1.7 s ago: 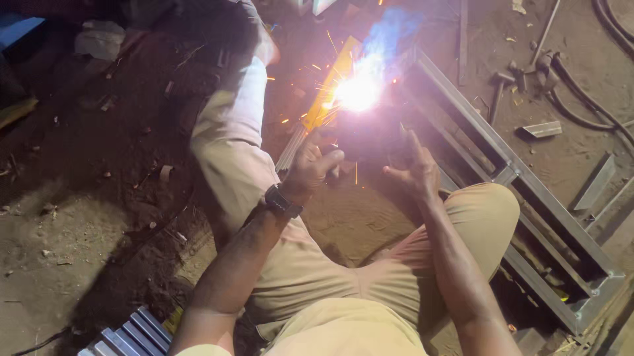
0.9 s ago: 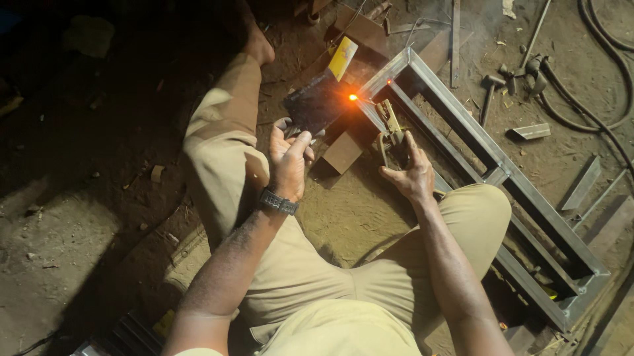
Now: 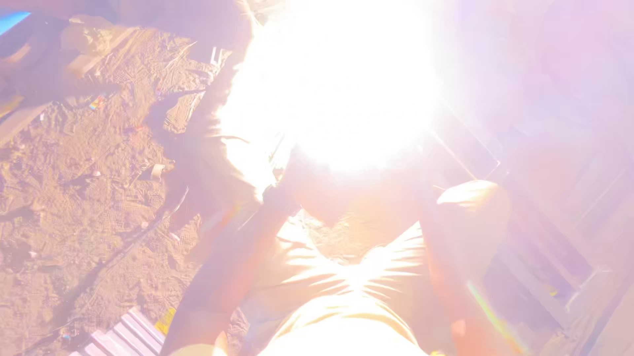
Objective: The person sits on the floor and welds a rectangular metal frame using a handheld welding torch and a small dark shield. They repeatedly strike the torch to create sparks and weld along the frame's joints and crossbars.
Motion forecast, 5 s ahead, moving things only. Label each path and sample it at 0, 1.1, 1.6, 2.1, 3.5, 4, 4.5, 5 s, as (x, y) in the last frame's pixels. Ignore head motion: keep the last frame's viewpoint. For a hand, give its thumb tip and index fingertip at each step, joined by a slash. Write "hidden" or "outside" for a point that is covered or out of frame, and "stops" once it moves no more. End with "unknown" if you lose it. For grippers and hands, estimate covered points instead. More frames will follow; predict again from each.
small dark welding shield: hidden hidden (326, 103) (319, 100) (319, 101) (358, 129) (315, 99) (331, 102)
left hand: (332, 147)/(328, 127) (336, 152)/(334, 127) (312, 134)/(302, 119) (308, 132)/(296, 117) (308, 132)/(296, 117) (337, 150)/(327, 121) (306, 129)/(294, 116) (316, 133)/(306, 116)

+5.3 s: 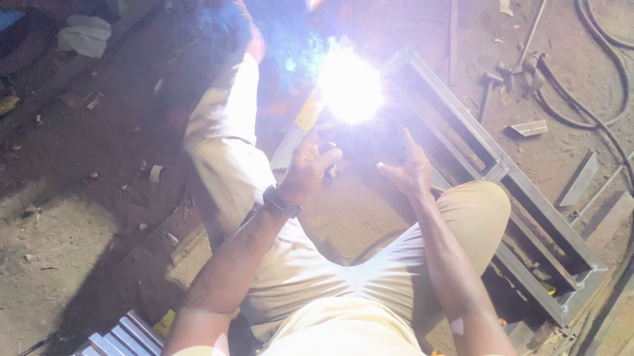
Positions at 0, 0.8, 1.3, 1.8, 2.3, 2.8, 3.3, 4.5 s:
small dark welding shield: (359, 126) (310, 98) (355, 119) (357, 120) (312, 101) (324, 106) (336, 110) hidden
left hand: (338, 153)/(334, 127) (302, 129)/(290, 116) (332, 146)/(325, 124) (330, 145)/(323, 124) (304, 132)/(292, 119) (339, 155)/(338, 133) (319, 140)/(310, 124) (336, 150)/(332, 138)

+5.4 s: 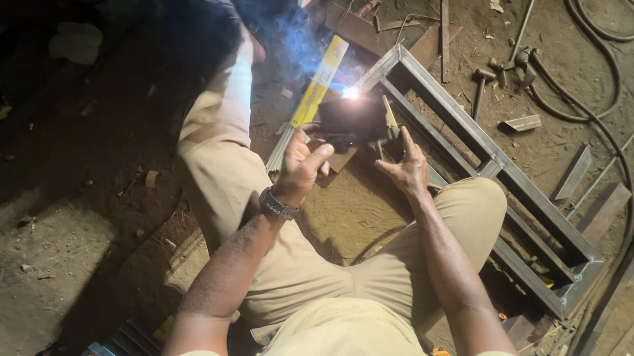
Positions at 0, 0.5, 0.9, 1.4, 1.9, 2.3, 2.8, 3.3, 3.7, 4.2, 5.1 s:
small dark welding shield: (353, 120) (358, 124) (310, 103) (345, 114) (357, 124) (324, 104) (339, 112) (357, 124) (338, 113) (325, 106) (358, 125)
left hand: (329, 148)/(323, 126) (337, 154)/(335, 130) (302, 134)/(291, 122) (324, 145)/(317, 125) (338, 158)/(336, 132) (309, 135)/(299, 120) (320, 142)/(313, 123) (336, 155)/(333, 133) (319, 142)/(310, 123) (312, 136)/(303, 118) (335, 156)/(333, 131)

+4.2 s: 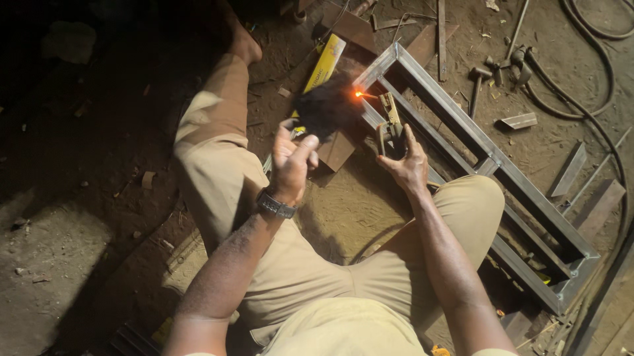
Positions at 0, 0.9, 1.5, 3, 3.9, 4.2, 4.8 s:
small dark welding shield: (328, 107) (361, 126) (318, 105) (313, 32) (461, 101) (496, 138) (497, 123)
welding torch (electrode holder with cable): (392, 126) (396, 130) (394, 124) (414, 112) (499, 141) (568, 252) (496, 226)
left hand: (314, 137)/(305, 119) (337, 157)/(336, 132) (308, 136)/(301, 122) (272, 81)/(265, 64) (427, 119)/(426, 100) (462, 151)/(460, 134) (466, 143)/(463, 121)
right hand: (380, 160)/(409, 124) (379, 160)/(410, 124) (380, 158)/(410, 122) (384, 139)/(427, 122) (462, 174)/(517, 149) (524, 285)/(595, 264) (470, 246)/(511, 238)

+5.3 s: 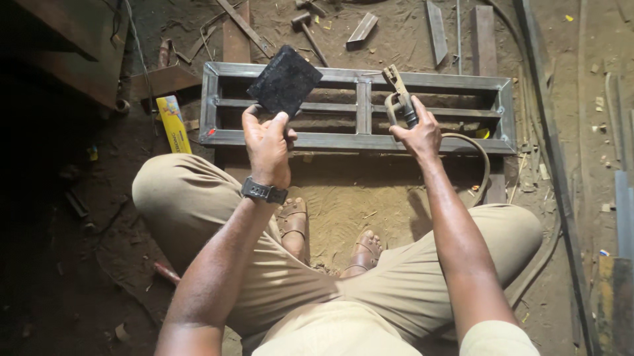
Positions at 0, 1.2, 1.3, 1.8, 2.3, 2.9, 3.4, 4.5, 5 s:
small dark welding shield: (284, 82) (381, 118) stops
welding torch (electrode holder with cable): (401, 97) (395, 86) (395, 85) (397, 88) (397, 87) (398, 90) stops
left hand: (283, 113)/(267, 102) (354, 141)/(350, 119) stops
right hand: (393, 129)/(415, 96) (403, 118)/(412, 97) (403, 118)/(413, 96) (418, 121)/(412, 95) stops

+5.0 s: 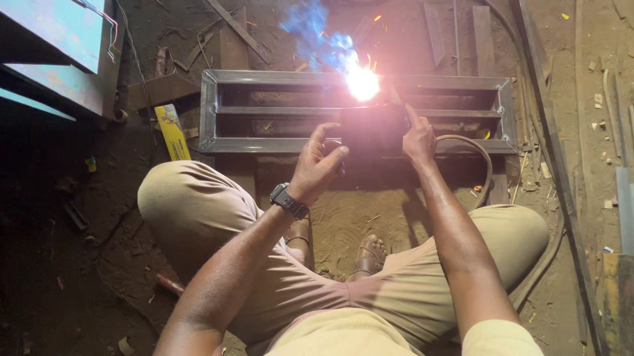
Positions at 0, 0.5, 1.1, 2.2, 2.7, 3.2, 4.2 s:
small dark welding shield: (372, 130) (374, 131) (374, 134) (374, 135) (374, 134) (338, 109) (291, 112)
welding torch (electrode holder with cable): (396, 99) (397, 102) (395, 103) (396, 102) (395, 100) (403, 103) (387, 135)
left hand: (346, 150)/(343, 126) (346, 152)/(343, 128) (346, 153)/(343, 130) (346, 155)/(342, 131) (347, 154)/(343, 130) (320, 138)/(310, 116) (285, 143)/(271, 127)
right hand: (414, 129)/(408, 104) (415, 131)/(408, 106) (414, 128)/(406, 106) (414, 128)/(406, 106) (412, 125)/(407, 105) (390, 136)/(419, 104) (375, 167)/(401, 137)

